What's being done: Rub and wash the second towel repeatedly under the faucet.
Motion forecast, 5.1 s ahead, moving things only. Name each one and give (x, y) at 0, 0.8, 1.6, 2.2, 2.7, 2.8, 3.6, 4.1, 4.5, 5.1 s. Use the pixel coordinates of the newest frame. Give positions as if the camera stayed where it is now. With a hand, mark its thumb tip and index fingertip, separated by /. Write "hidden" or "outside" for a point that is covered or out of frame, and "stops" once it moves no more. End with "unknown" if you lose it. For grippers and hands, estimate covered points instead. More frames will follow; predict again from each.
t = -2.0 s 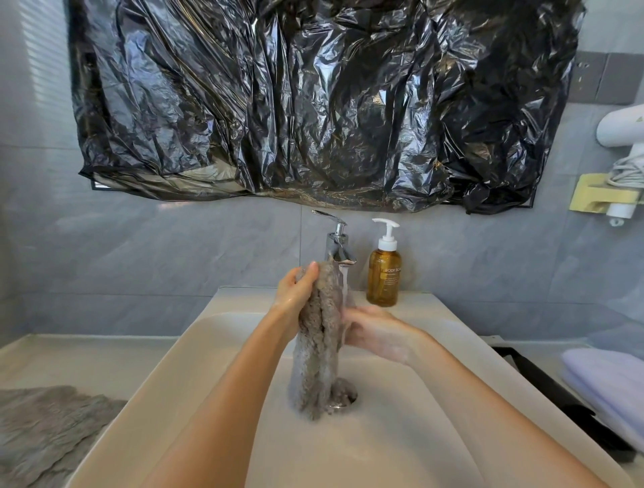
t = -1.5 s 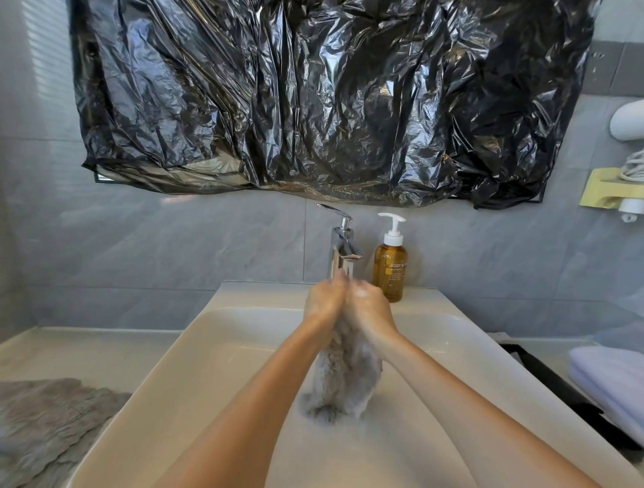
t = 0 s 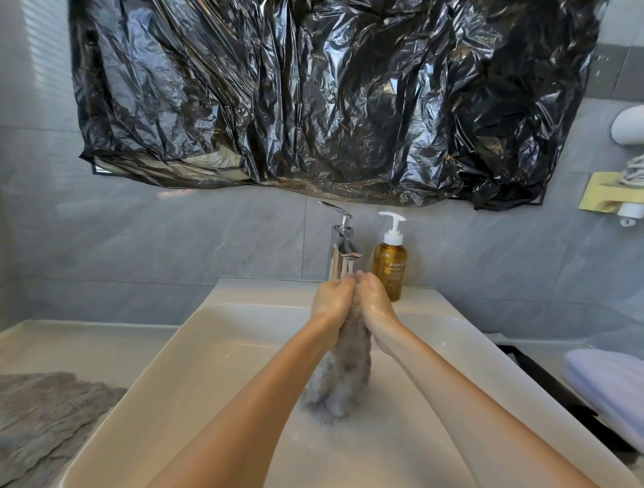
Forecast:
gray fluffy towel: (342, 362) (345, 361) (357, 365) (369, 337) (371, 330) (366, 328) (350, 365) (352, 357) (348, 354) (394, 344)
left hand: (346, 275)/(358, 289) (353, 268)/(364, 286) (360, 311)/(358, 312) (374, 301)/(365, 293) (336, 272)/(323, 291) (329, 266)/(324, 285) (337, 274)/(349, 290) (339, 262)/(354, 283) (350, 272)/(356, 282) (374, 295)/(373, 309)
right hand: (345, 268)/(336, 286) (361, 276)/(348, 291) (377, 291)/(370, 278) (398, 255)/(387, 255) (394, 267)/(403, 291) (388, 269)/(397, 294) (348, 283)/(338, 291) (351, 290)/(338, 303) (356, 283)/(347, 293) (380, 253)/(369, 261)

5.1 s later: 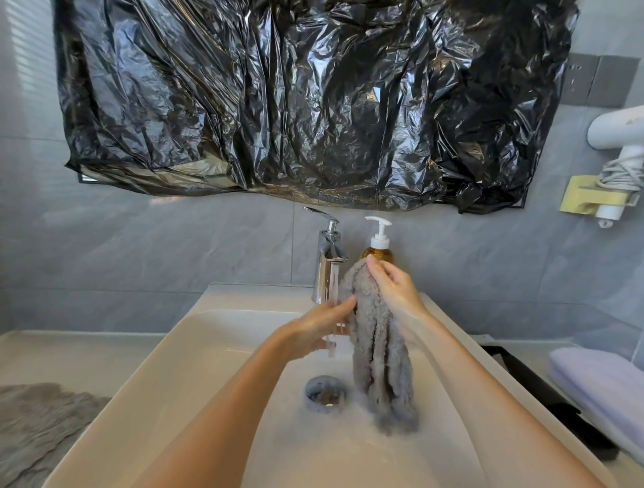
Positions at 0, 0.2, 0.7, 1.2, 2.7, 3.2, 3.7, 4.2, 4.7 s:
gray fluffy towel: (379, 347) (371, 343) (353, 370) (351, 378) (357, 357) (354, 383) (352, 380) (349, 363) (369, 344)
left hand: (360, 299)/(360, 312) (346, 288)/(349, 301) (324, 272)/(343, 291) (318, 280)/(333, 295) (319, 272)/(320, 296) (336, 276)/(353, 293) (333, 275)/(347, 288) (321, 269)/(340, 290) (336, 294)/(334, 282)
right hand: (365, 257)/(355, 265) (372, 252)/(364, 262) (338, 269)/(330, 286) (322, 286)/(313, 297) (368, 264)/(359, 273) (345, 274)/(337, 282) (341, 275)/(334, 284) (336, 279)/(331, 290) (367, 269)/(387, 266)

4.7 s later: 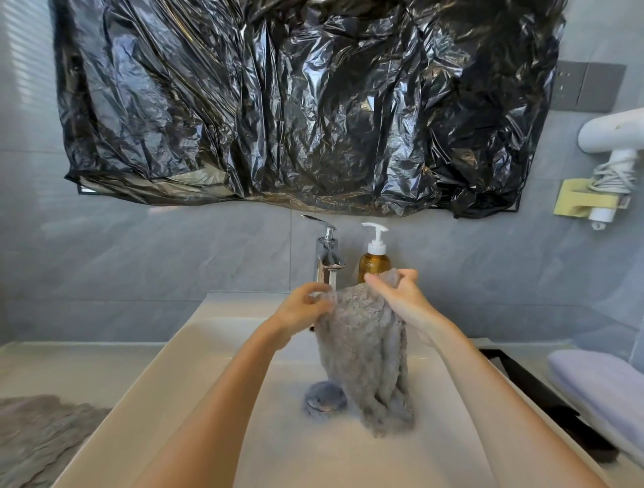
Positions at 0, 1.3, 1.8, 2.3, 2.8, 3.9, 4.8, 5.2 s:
gray fluffy towel: (367, 350) (336, 383) (335, 380) (337, 362) (339, 361) (329, 382) (323, 348) (333, 384)
left hand: (334, 301)/(332, 288) (315, 284)/(329, 300) (330, 280)/(346, 299) (296, 269)/(291, 284) (350, 284)/(355, 299) (321, 287)/(333, 305) (303, 268)/(298, 294) (336, 283)/(341, 303)
right hand: (364, 276)/(384, 272) (328, 286)/(320, 307) (338, 279)/(328, 301) (336, 325)/(350, 333) (345, 284)/(340, 301) (330, 290)/(320, 306) (349, 293)/(347, 292) (346, 281)/(349, 287)

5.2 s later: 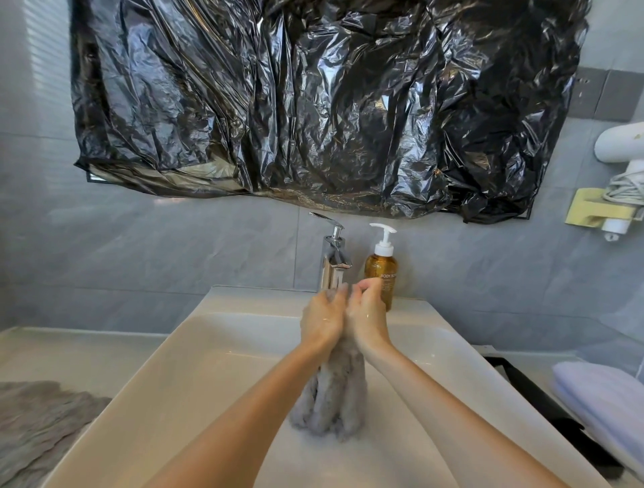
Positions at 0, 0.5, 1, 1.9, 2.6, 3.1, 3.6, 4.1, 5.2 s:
gray fluffy towel: (334, 384) (332, 383) (334, 388) (328, 354) (347, 384) (347, 387) (353, 381) (351, 362) (342, 381)
left hand: (342, 283)/(346, 303) (335, 281)/(340, 303) (336, 279)/(344, 302) (320, 285)/(307, 284) (336, 280)/(343, 302) (321, 280)/(318, 293) (345, 295)/(343, 303) (342, 275)/(345, 293) (319, 283)/(334, 297)
right hand: (352, 281)/(355, 287) (348, 281)/(348, 283) (346, 281)/(342, 285) (340, 325)/(337, 334) (344, 281)/(339, 299) (327, 287)/(324, 307) (350, 277)/(348, 302) (347, 281)/(355, 307) (331, 288)/(319, 303)

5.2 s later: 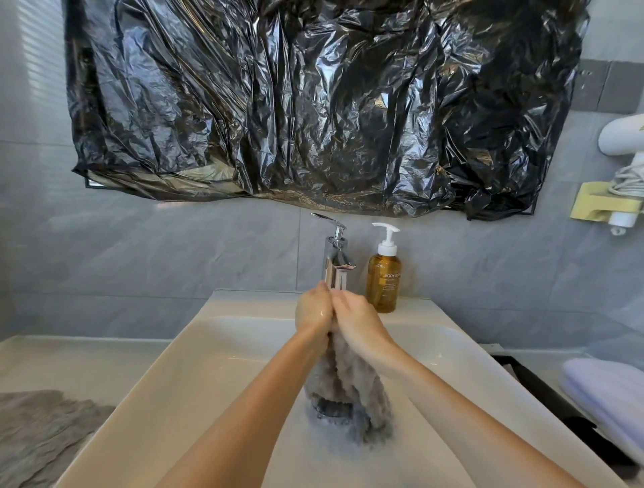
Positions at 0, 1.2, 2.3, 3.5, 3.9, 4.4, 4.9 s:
gray fluffy towel: (348, 384) (347, 383) (339, 379) (335, 340) (343, 350) (344, 350) (339, 368)
left hand: (323, 285)/(338, 298) (325, 279)/(341, 298) (338, 273)/(344, 297) (306, 263)/(298, 288) (343, 317)/(339, 308) (360, 305)/(347, 313) (333, 291)/(337, 301)
right hand: (335, 289)/(323, 305) (339, 290)/(326, 303) (337, 282)/(332, 300) (353, 291)/(346, 279) (354, 312)/(363, 321) (366, 279)/(358, 290) (345, 282)/(342, 303)

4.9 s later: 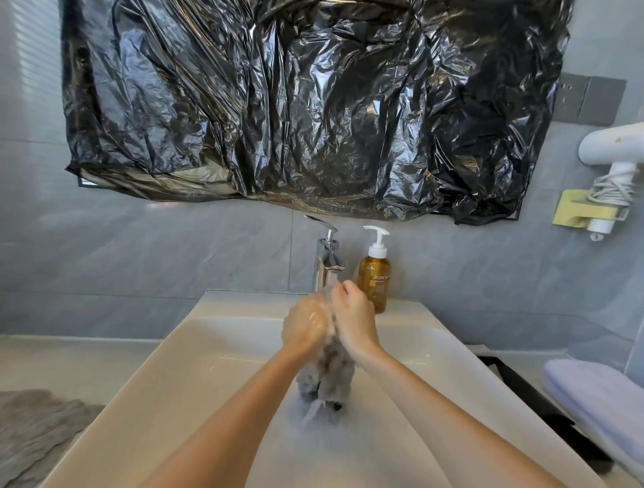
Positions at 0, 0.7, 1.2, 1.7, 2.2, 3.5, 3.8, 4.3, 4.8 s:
gray fluffy towel: (329, 367) (336, 371) (334, 362) (334, 345) (331, 369) (308, 331) (312, 339) (317, 372) (321, 372)
left hand: (324, 291)/(328, 302) (329, 293)/(335, 308) (323, 285)/(332, 303) (328, 274)/(327, 307) (321, 292)/(328, 313) (295, 304)/(296, 311) (316, 288)/(332, 306) (322, 299)/(329, 309) (320, 292)/(326, 303)
right hand: (336, 283)/(332, 303) (342, 283)/(332, 301) (322, 313)/(317, 324) (355, 276)/(345, 285) (335, 286)/(330, 307) (344, 302)/(357, 322) (333, 282)/(333, 305) (332, 294)/(325, 312) (324, 297)/(315, 310)

